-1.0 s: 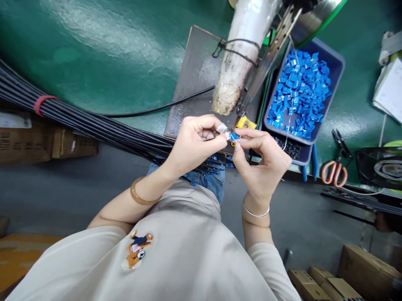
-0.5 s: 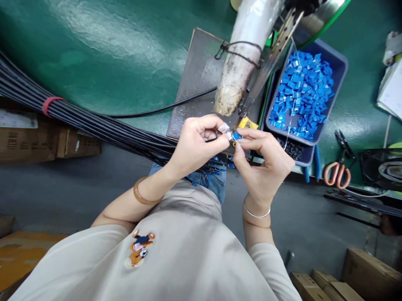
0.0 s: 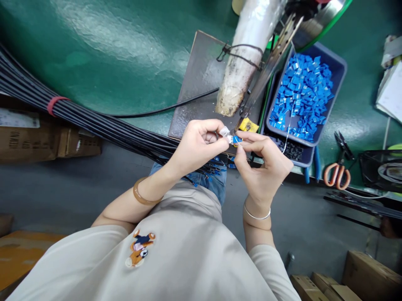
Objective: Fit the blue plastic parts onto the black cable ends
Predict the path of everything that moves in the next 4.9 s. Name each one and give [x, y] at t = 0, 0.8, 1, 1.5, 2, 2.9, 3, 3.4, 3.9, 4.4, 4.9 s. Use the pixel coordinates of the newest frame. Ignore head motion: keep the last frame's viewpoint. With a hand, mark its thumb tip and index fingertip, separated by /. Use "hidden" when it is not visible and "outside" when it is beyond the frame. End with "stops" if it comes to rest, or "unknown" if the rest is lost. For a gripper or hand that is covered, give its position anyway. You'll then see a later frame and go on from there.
black cable: [211, 139] [214, 132] [214, 129] [213, 133] [237, 164] [205, 155] [207, 155] [207, 152] stops
blue plastic connector: [236, 140] [238, 135] [239, 134] [237, 137] [245, 168] [236, 154] [238, 154] [237, 151] [235, 147] stops
thin solder wire: [287, 138] [288, 135] [288, 135] [287, 137] [296, 136] [291, 149] [295, 146] [291, 147] [291, 146] [294, 148] [291, 146]
left hand: [230, 141]/[224, 144] [232, 137]/[228, 139] [235, 136]/[229, 138] [232, 139]/[226, 142] [227, 161]/[226, 168] [225, 156]/[218, 164] [226, 156]/[219, 163] [225, 152]/[222, 158] stops
right hand: [239, 150]/[238, 151] [241, 147]/[238, 148] [242, 147]/[238, 148] [240, 148]/[237, 149] [278, 154]/[282, 159] [248, 155]/[248, 156] [248, 157]/[248, 150] [231, 153]/[231, 153] [234, 155]/[236, 150] [229, 155]/[228, 157] [231, 155]/[232, 152]

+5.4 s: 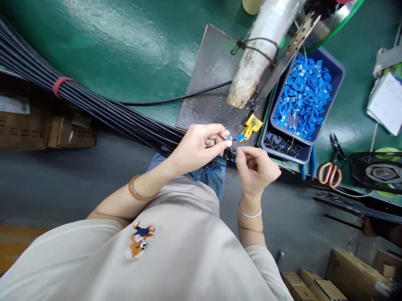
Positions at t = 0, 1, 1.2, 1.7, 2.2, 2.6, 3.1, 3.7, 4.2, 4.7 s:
black cable: [212, 142] [212, 143] [212, 144] [213, 149] [212, 150] [213, 139] [218, 130] [220, 123] [219, 130] [220, 130]
blue plastic connector: [241, 138] [239, 139] [239, 140] [241, 143] [241, 145] [239, 138] [242, 128] [247, 124] [244, 129] [244, 129]
thin solder wire: [293, 140] [295, 141] [295, 141] [290, 141] [292, 141] [294, 137] [294, 139] [296, 134] stops
left hand: [230, 145]/[226, 148] [230, 146]/[225, 149] [229, 147]/[226, 149] [226, 152]/[226, 152] [230, 151]/[231, 153] [232, 143]/[227, 148] [237, 132]/[232, 138] [242, 129]/[235, 132] [240, 134]/[232, 139] [238, 133]/[232, 139]
right hand: [238, 149]/[238, 147] [236, 148]/[234, 146] [230, 149]/[229, 150] [233, 150]/[232, 149] [250, 152]/[248, 154] [250, 151]/[253, 148] [245, 142]/[246, 145] [249, 139]/[249, 142] [246, 142]/[246, 145] [246, 142]/[246, 144]

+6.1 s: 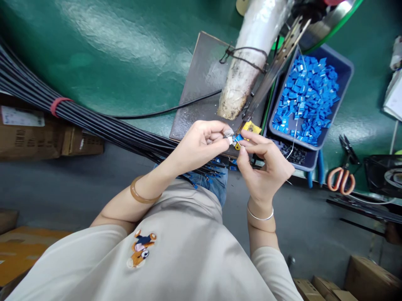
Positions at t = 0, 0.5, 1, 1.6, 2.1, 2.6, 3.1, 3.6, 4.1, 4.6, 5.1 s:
black cable: [214, 140] [215, 137] [214, 138] [214, 142] [216, 140] [215, 141] [215, 143] [208, 176] hidden hidden hidden
blue plastic connector: [239, 138] [240, 137] [240, 138] [239, 141] [241, 138] [237, 141] [237, 142] [224, 181] hidden hidden hidden
black cable: [189, 103] [189, 103] [189, 103] [189, 103] [189, 103] [189, 103] [189, 103] [189, 103] [187, 105] [206, 155] [204, 155]
thin solder wire: [293, 144] [294, 143] [293, 143] [292, 144] [292, 141] [292, 143] [292, 144] [316, 147] [339, 149] [305, 125] [301, 140]
left hand: [231, 142]/[227, 147] [232, 140]/[227, 146] [232, 142]/[226, 148] [234, 145]/[225, 151] [235, 142]/[226, 149] [235, 144]/[226, 151] [234, 145]/[228, 152] [219, 182]/[225, 181] [200, 102]/[188, 100] [222, 165]/[228, 164] [225, 155]/[220, 159]
right hand: [242, 151]/[241, 152] [242, 150]/[242, 151] [241, 151]/[240, 152] [241, 152]/[241, 156] [241, 149]/[239, 150] [239, 153]/[239, 156] [239, 153]/[239, 159] [278, 197]/[273, 203] [294, 161]/[288, 161] [285, 148]/[286, 151] [274, 162]/[276, 161]

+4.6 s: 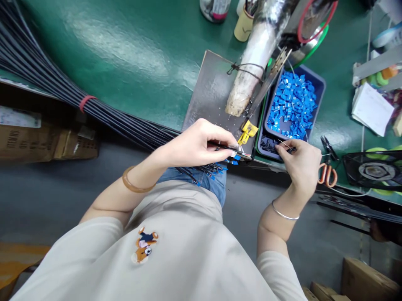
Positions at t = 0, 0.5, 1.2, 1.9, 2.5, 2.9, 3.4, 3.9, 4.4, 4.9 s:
black cable: [217, 145] [213, 147] [215, 149] [215, 152] [216, 149] [216, 149] [216, 150] [216, 149] [195, 150] [217, 141]
small black plastic part: hidden [270, 155] [237, 147] [235, 154] [238, 146] [236, 147] [235, 149] [236, 148] [199, 151] [230, 145]
thin solder wire: [293, 125] [291, 132] [292, 139] [289, 139] [291, 141] [291, 140] [290, 140] [288, 140] [299, 129] [296, 127]
left hand: [231, 153]/[235, 153] [231, 147]/[225, 152] [233, 151]/[229, 154] [231, 158]/[232, 159] [232, 150]/[227, 152] [233, 151]/[228, 153] [231, 152]/[228, 154] [231, 152]/[229, 153] [198, 156]/[194, 163] [233, 150]/[226, 150]
right hand: [278, 145]/[278, 148] [271, 150]/[272, 150] [241, 146]/[240, 145] [236, 153]/[236, 152] [245, 146]/[245, 144] [242, 146]/[242, 144] [239, 149]/[240, 144] [244, 148]/[244, 148] [316, 151]/[318, 154] [286, 118]/[291, 121]

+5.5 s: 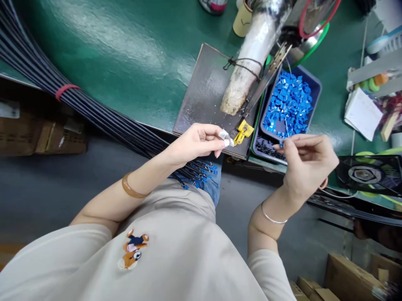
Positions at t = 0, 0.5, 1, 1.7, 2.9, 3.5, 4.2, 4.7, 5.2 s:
black cable: [212, 137] [212, 139] [211, 138] [212, 135] [214, 130] stops
blue plastic connector: [282, 144] [241, 143] [238, 143] [239, 137] [236, 131] stops
thin solder wire: [287, 127] [281, 139] [279, 138] [279, 137] stops
left hand: [230, 145]/[226, 147] [229, 145]/[225, 146] [229, 143]/[226, 145] [229, 141]/[225, 143] [231, 135]/[229, 139] stops
right hand: [285, 140]/[292, 146] [243, 150]/[243, 149] [241, 148]/[243, 150] [242, 148]/[245, 146] [239, 144]/[239, 147] stops

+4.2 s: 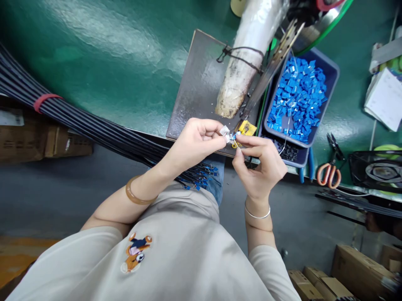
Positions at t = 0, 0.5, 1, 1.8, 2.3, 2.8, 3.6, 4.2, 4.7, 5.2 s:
black cable: [210, 135] [210, 135] [211, 133] [211, 134] [210, 135] [211, 134] [208, 144] [209, 143] [211, 138] [211, 139]
blue plastic connector: [234, 136] [234, 136] [234, 135] [233, 135] [234, 136] [236, 136] [232, 144] [233, 143] [236, 138] [235, 140]

